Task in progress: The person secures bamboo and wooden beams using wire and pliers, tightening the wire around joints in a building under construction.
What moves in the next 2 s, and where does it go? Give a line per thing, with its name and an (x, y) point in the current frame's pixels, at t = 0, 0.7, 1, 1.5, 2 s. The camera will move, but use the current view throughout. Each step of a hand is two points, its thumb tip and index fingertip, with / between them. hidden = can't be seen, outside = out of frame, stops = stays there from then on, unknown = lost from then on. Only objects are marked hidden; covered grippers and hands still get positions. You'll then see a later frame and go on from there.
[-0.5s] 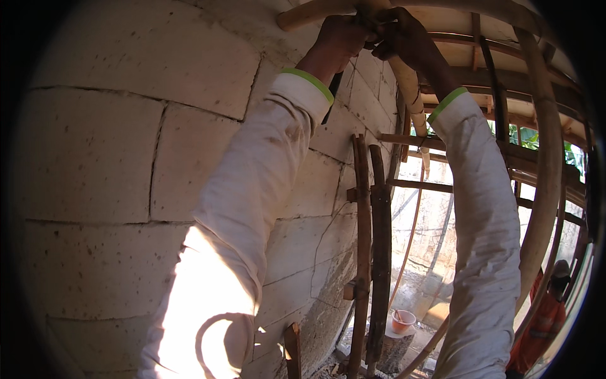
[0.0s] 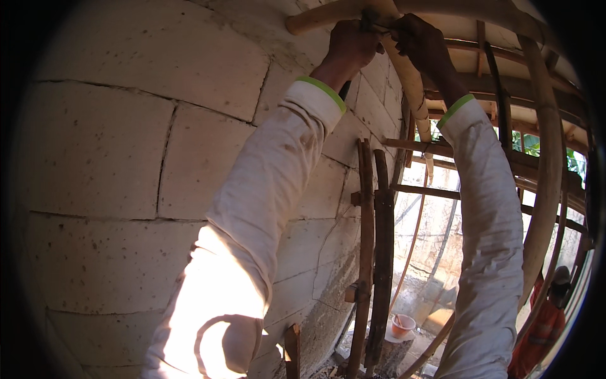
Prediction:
black long-handled pliers: (354, 62) (363, 58) (372, 43) (333, 51) (264, 74)
thin tie wire: (383, 29) (386, 26) (398, 24) (390, 24) (383, 24)
left hand: (381, 35)/(380, 36) (381, 27)/(380, 33) (381, 18)/(374, 19) (386, 29)/(368, 23) (332, 13)/(326, 18)
right hand: (396, 32)/(393, 28) (399, 31)/(395, 24) (395, 34)/(395, 31) (364, 32)/(380, 36) (359, 27)/(367, 28)

